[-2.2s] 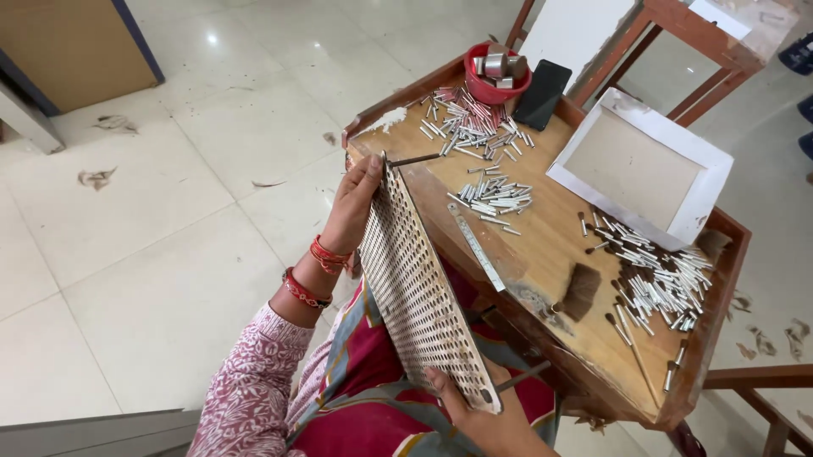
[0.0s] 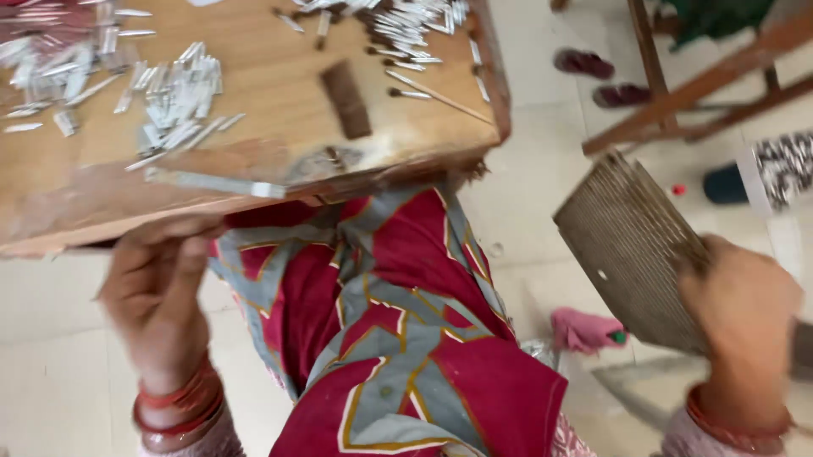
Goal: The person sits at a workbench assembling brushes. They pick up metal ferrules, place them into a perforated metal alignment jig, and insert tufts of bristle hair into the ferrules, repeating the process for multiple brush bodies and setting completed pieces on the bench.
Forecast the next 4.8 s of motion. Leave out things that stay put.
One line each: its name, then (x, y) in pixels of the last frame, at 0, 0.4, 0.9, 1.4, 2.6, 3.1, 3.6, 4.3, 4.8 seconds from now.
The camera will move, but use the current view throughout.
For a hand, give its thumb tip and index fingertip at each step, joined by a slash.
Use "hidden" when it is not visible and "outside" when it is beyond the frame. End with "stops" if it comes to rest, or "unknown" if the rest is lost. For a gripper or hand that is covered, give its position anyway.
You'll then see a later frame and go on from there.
perforated metal jig plate: (635, 254) (508, 236) (471, 211) hidden hidden hidden hidden hidden hidden
small brass shaping cup: (334, 157) (334, 157) (334, 157) (334, 157) (334, 157) (334, 157) (334, 157) (334, 157) (346, 201)
left hand: (201, 245)/(190, 227) (148, 291)/(153, 285) (71, 333)/(77, 336) (160, 289)/(162, 294) (149, 293)/(158, 283) (141, 301)/(153, 292) (168, 287)/(176, 280) (251, 246)/(241, 243) (231, 248)/(208, 236)
right hand: (679, 263)/(697, 255) (532, 244)/(532, 241) (481, 229)/(482, 226) (452, 238)/(461, 238) (463, 248)/(460, 237) unknown

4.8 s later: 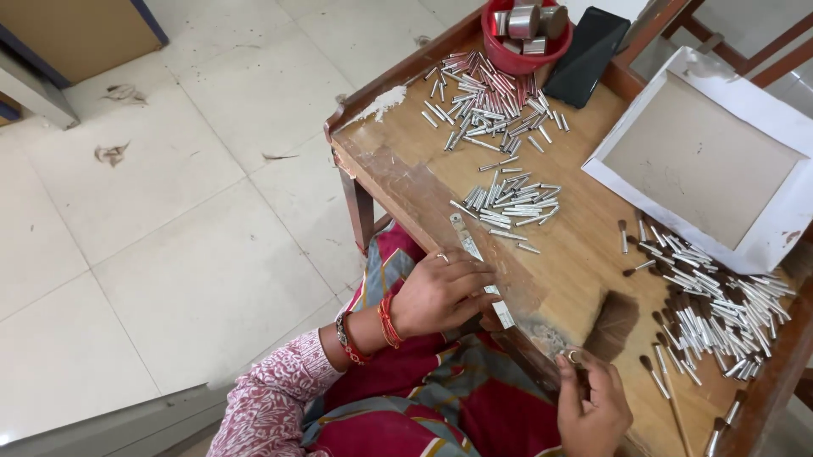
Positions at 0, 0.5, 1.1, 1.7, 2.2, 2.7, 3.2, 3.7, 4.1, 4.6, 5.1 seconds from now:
small brass shaping cup: (572, 357) (573, 364) (585, 372) (577, 371) (577, 374) (571, 371) (573, 371) (574, 370) (574, 362) stops
small tuft of brown bristles: hidden hidden (583, 375) (576, 373) (576, 375) (571, 372) (577, 376) (588, 381) (556, 394) (548, 402) (548, 406)
left hand: (492, 302)/(491, 281) (488, 299)/(489, 268) (572, 383)/(581, 349) (575, 388)/(581, 352) (576, 389)/(580, 354) (569, 383)/(576, 357) (553, 375)/(565, 359) (558, 390)/(564, 360) (546, 384)/(553, 406) (540, 395)/(541, 406) (532, 395)/(532, 395)
right hand: (565, 361)/(577, 352) (566, 368)/(576, 359) (573, 382)/(585, 365) (568, 390)/(579, 369) (567, 393)/(579, 370) (564, 388)/(575, 371) (569, 378)/(577, 363) (595, 389)/(595, 381) (569, 405)/(571, 394) (558, 410)/(560, 400) (535, 417)/(554, 385)

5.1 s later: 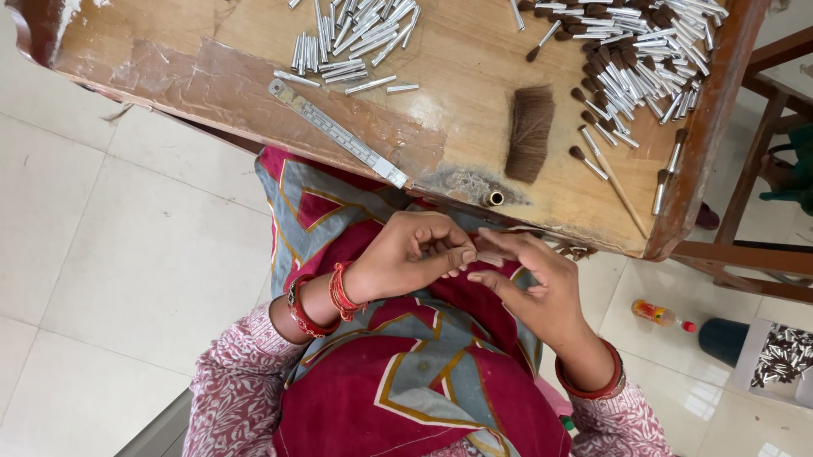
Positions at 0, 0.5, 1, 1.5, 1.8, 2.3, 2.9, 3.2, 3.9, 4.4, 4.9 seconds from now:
silver metal ferrule: (403, 88) (403, 88) (404, 90) (478, 243) (491, 261) (493, 264) (491, 251) (491, 254) (489, 255) (493, 257) (495, 248)
small tuft of brown bristles: (486, 258) (471, 262) (494, 252) (499, 258) (500, 266) (500, 268) (499, 256) (500, 257) (500, 262) (502, 262) (511, 252)
left hand: (467, 256)/(468, 255) (465, 264)/(470, 266) (387, 87)/(392, 82) (471, 238)/(478, 226) (477, 244)/(480, 240) (479, 247)/(482, 245) (475, 241)/(477, 237) (475, 243)/(476, 237) (478, 253)/(476, 240) (478, 253)/(478, 243) (473, 244)/(473, 237)
right hand: (479, 274)/(484, 234) (486, 267)/(483, 253) (508, 255)/(506, 243) (515, 263)/(515, 252) (512, 266)/(513, 254) (506, 266)/(512, 256) (505, 258)/(509, 236) (505, 266)/(505, 240) (508, 274)/(508, 248) (508, 273)/(508, 250) (479, 291)/(518, 238)

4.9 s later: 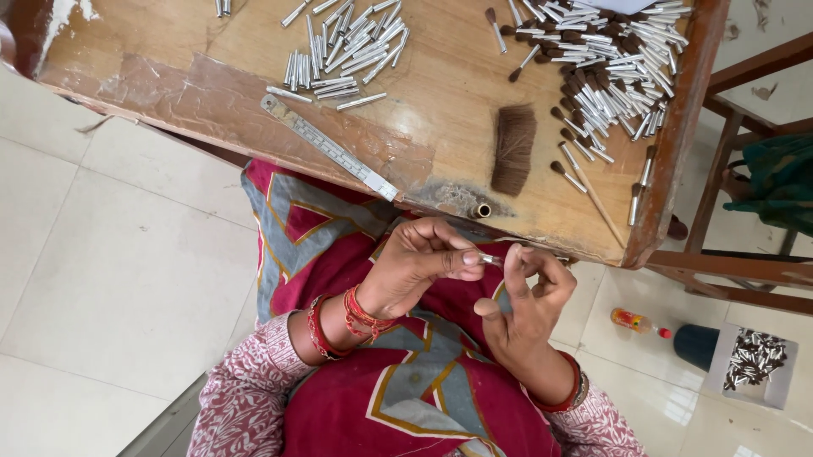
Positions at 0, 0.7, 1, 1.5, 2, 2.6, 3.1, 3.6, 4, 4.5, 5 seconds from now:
silver metal ferrule: (485, 259) (486, 247) (456, 204) (457, 196) (467, 206) (478, 215) (485, 238) (490, 246) (473, 243) (431, 229) (420, 218)
thin wooden stick: (593, 196) (593, 196) (595, 182) (507, 241) (505, 246) (576, 196) (583, 198) stops
small tuft of brown bristles: (500, 263) (507, 257) hidden hidden hidden (473, 221) (480, 241) (483, 248) (466, 245) (421, 221) (408, 211)
left hand: (464, 255)/(463, 248) (477, 250)/(482, 236) (451, 209)/(452, 200) (447, 198)/(448, 187) (463, 213)/(458, 206) (473, 232)/(472, 215) (479, 254)/(476, 240) (483, 258)/(484, 243) (464, 264)/(454, 237) (371, 212)/(371, 180) (370, 222)/(383, 187)
right hand: (471, 302)/(508, 249) (516, 255)/(534, 238) (604, 211)/(620, 181) (527, 264)/(520, 243) (520, 266)/(516, 243) (572, 210)/(577, 201) (490, 243)/(495, 232) (498, 243)/(502, 237) (473, 253)/(481, 246) (436, 241)/(436, 224) (426, 229)/(424, 213)

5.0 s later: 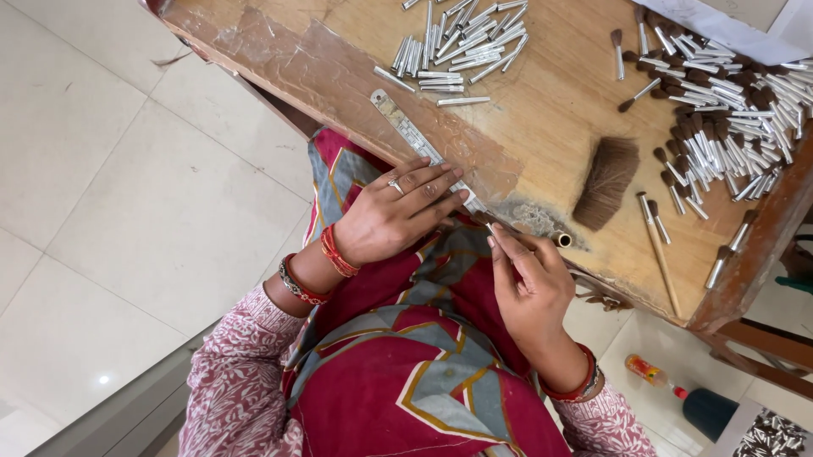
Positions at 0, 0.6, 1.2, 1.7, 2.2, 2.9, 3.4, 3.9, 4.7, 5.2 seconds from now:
small tuft of brown bristles: hidden hidden hidden hidden (586, 245) (578, 246) (576, 249) (568, 282) (564, 293) (576, 259)
left hand: (441, 222)/(465, 192) (448, 226)/(465, 190) (600, 200)/(642, 146) (595, 224)/(649, 168) (580, 222)/(644, 161) (584, 227)/(637, 162) (605, 212)/(634, 152) (553, 290)/(555, 269) (554, 291)/(556, 297) (553, 254)/(569, 238)
right hand: (494, 242)/(498, 226) (493, 246)/(495, 228) (633, 269)/(617, 238) (615, 272)/(600, 244) (590, 260)/(591, 248) (596, 265)/(595, 256) (584, 266)/(587, 252) (573, 294)/(579, 282) (573, 303)/(581, 289) (587, 262)/(587, 255)

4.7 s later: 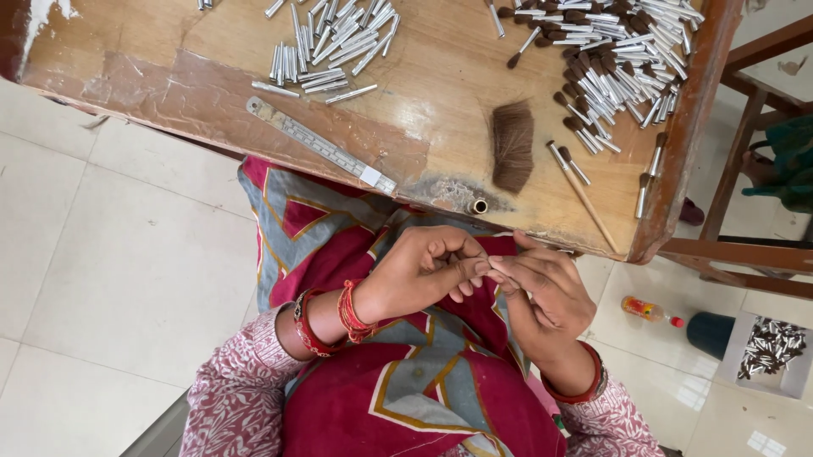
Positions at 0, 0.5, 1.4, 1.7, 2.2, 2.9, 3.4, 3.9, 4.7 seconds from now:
small brass shaping cup: (479, 206) (490, 219) (484, 227) (485, 230) (491, 211) (496, 214) (482, 202) (489, 211) (486, 212)
small tuft of brown bristles: (488, 263) (500, 225) (497, 230) (504, 234) (502, 214) (506, 219) (488, 204) (492, 212) (489, 213)
left hand: (479, 263)/(483, 268) (473, 227)/(481, 207) (466, 240)/(475, 196) (466, 239)/(476, 188) (355, 114)/(347, 96) (331, 105)/(323, 86) (365, 128)/(358, 101) (479, 234)/(472, 202) (488, 230)/(477, 203)
right hand: (498, 271)/(499, 256) (510, 226)/(509, 219) (485, 253)/(498, 217) (487, 247)/(507, 212) (486, 217)/(490, 201) (481, 215)/(487, 201) (482, 213)/(489, 202) (494, 225)/(498, 207) (493, 230)/(493, 206)

